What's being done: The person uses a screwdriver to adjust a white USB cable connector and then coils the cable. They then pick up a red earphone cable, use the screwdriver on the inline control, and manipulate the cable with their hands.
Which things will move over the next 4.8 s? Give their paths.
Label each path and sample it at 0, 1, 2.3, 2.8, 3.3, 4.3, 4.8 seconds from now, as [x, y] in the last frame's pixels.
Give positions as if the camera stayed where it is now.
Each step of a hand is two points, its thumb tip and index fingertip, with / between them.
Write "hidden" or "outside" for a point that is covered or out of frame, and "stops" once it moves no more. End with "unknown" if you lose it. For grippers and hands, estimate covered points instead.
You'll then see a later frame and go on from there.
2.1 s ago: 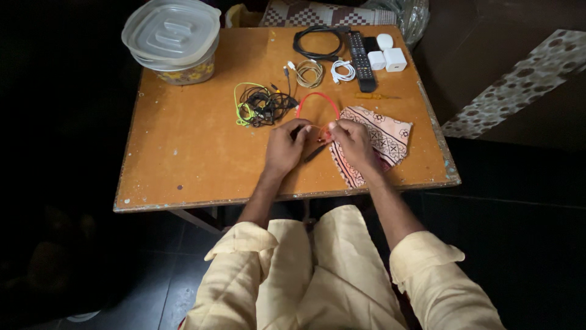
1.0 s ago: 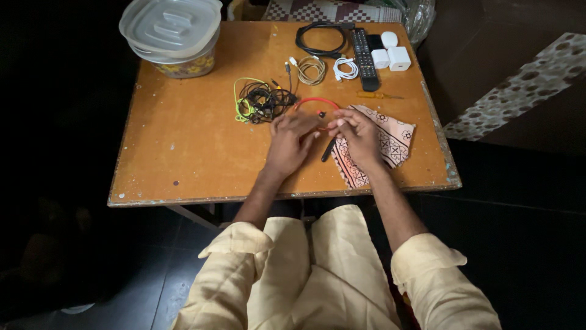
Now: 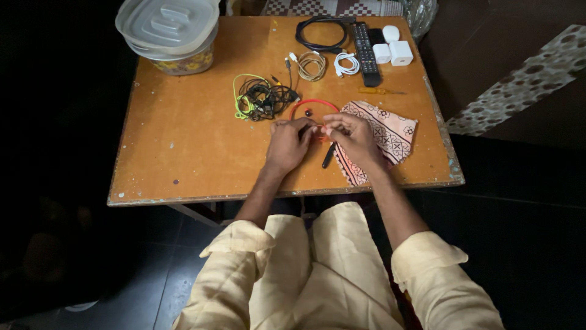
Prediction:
left hand: [314, 130]/[316, 128] [308, 125]/[309, 123] [302, 119]/[303, 114] [299, 114]/[300, 109] [304, 119]/[305, 111] [308, 120]/[310, 115] [307, 121]/[310, 117]
right hand: [327, 131]/[324, 118] [331, 126]/[327, 119] [326, 142]/[316, 128] [322, 137]/[320, 129] [331, 126]/[331, 123] [340, 118]/[341, 116] [346, 117]/[344, 108]

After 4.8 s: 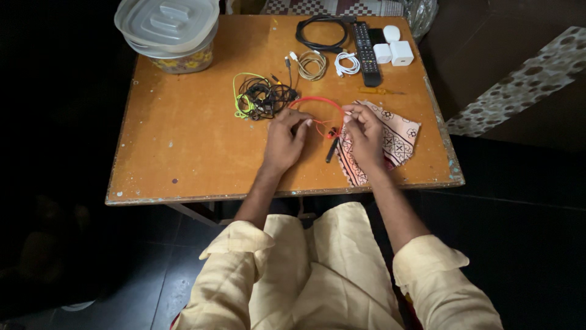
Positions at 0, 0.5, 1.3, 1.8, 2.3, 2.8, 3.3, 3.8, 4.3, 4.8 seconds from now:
red neckband earphones: [317, 98] [316, 93] [313, 95] [315, 86] [314, 91] [316, 96] [314, 93] [313, 100] [314, 102] [318, 106]
left hand: [307, 122]/[310, 118] [304, 124]/[309, 119] [314, 133]/[312, 116] [308, 132]/[313, 121] [310, 134]/[314, 129] [315, 142]/[315, 137] [308, 127]/[302, 119] [310, 126]/[310, 122] [310, 123]/[310, 122] [309, 128]/[312, 112]
right hand: [346, 118]/[344, 109] [347, 114]/[345, 110] [331, 128]/[331, 115] [343, 122]/[342, 114] [339, 122]/[337, 107] [344, 120]/[342, 114] [358, 113]/[354, 105] [328, 128]/[328, 114] [325, 131]/[324, 129] [324, 131]/[324, 127]

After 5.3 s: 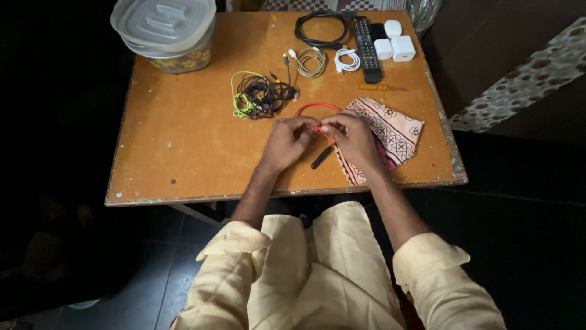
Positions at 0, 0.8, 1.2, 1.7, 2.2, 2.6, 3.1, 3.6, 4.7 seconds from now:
red neckband earphones: [319, 104] [319, 100] [315, 99] [313, 98] [314, 98] [310, 92] [308, 90] [306, 96] [314, 98]
left hand: [309, 131]/[316, 124] [310, 127]/[310, 124] [305, 130]/[315, 122] [299, 115]/[301, 115] [308, 132]/[309, 128] [298, 115]/[298, 115] [301, 117]/[302, 119] [298, 113]/[307, 121] [300, 127]/[304, 120]

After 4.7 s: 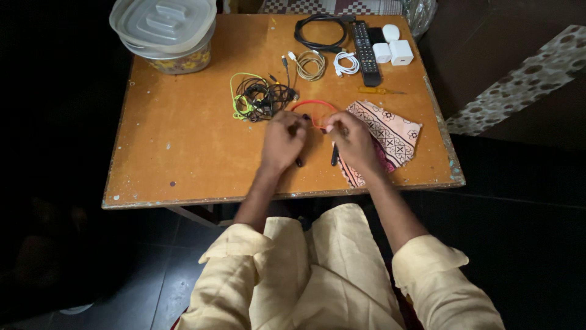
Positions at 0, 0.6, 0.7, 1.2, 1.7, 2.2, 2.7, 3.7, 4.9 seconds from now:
left hand: [300, 129]/[303, 122] [307, 126]/[304, 122] [305, 124]/[305, 120] [294, 114]/[299, 119] [268, 107]/[274, 110] [287, 108]/[295, 114] [307, 121]/[315, 115] [294, 107]/[296, 101] [320, 129]/[323, 118]
right hand: [329, 128]/[329, 123] [368, 119]/[370, 104] [371, 116]/[376, 101] [330, 133]/[329, 105] [354, 116]/[351, 102] [359, 108]/[347, 107] [318, 126]/[317, 114] [320, 102]/[316, 97] [322, 132]/[325, 96]

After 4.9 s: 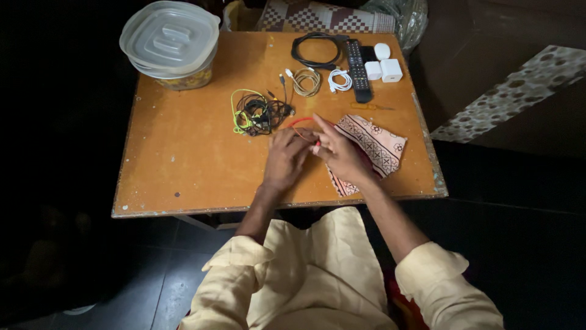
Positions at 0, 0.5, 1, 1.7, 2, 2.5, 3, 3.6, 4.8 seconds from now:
pink patterned cloth: [369, 152] [369, 152] [369, 152] [369, 152] [369, 152] [369, 152] [365, 159] [387, 148] [320, 163]
left hand: [310, 149]/[313, 139] [307, 148]/[306, 136] [302, 144]/[305, 138] [298, 140]/[301, 135] stops
right hand: [313, 150]/[316, 116] [315, 145]/[312, 137] [321, 139]/[319, 135] [333, 146]/[328, 137] [323, 148]/[319, 140] [325, 153]/[318, 145] [347, 138]/[346, 128] [420, 115]/[405, 119] [312, 131]/[312, 127]

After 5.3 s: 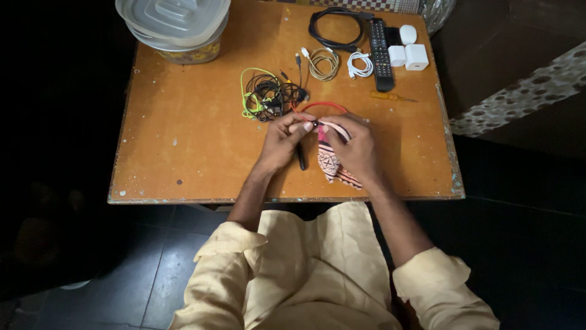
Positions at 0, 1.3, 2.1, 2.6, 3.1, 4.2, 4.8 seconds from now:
red neckband earphones: [324, 104] [328, 100] [325, 100] [323, 94] [319, 89] [328, 89] [327, 84]
pink patterned cloth: [333, 156] [382, 158] [402, 145] stops
yellow-handled screwdriver: [391, 96] [391, 96] [370, 97] [356, 98] [366, 89] [370, 83] [370, 82]
left hand: [309, 126]/[314, 120] [306, 123]/[309, 118] [310, 128]/[314, 119] [314, 127]/[314, 119] [320, 112]/[322, 100] [326, 93]/[330, 85] [325, 90]/[327, 80]
right hand: [325, 128]/[325, 119] [380, 127]/[375, 120] [391, 107]/[390, 89] [349, 108]/[349, 100] [354, 97]/[352, 92] [346, 88]/[350, 82] [344, 85]/[350, 80]

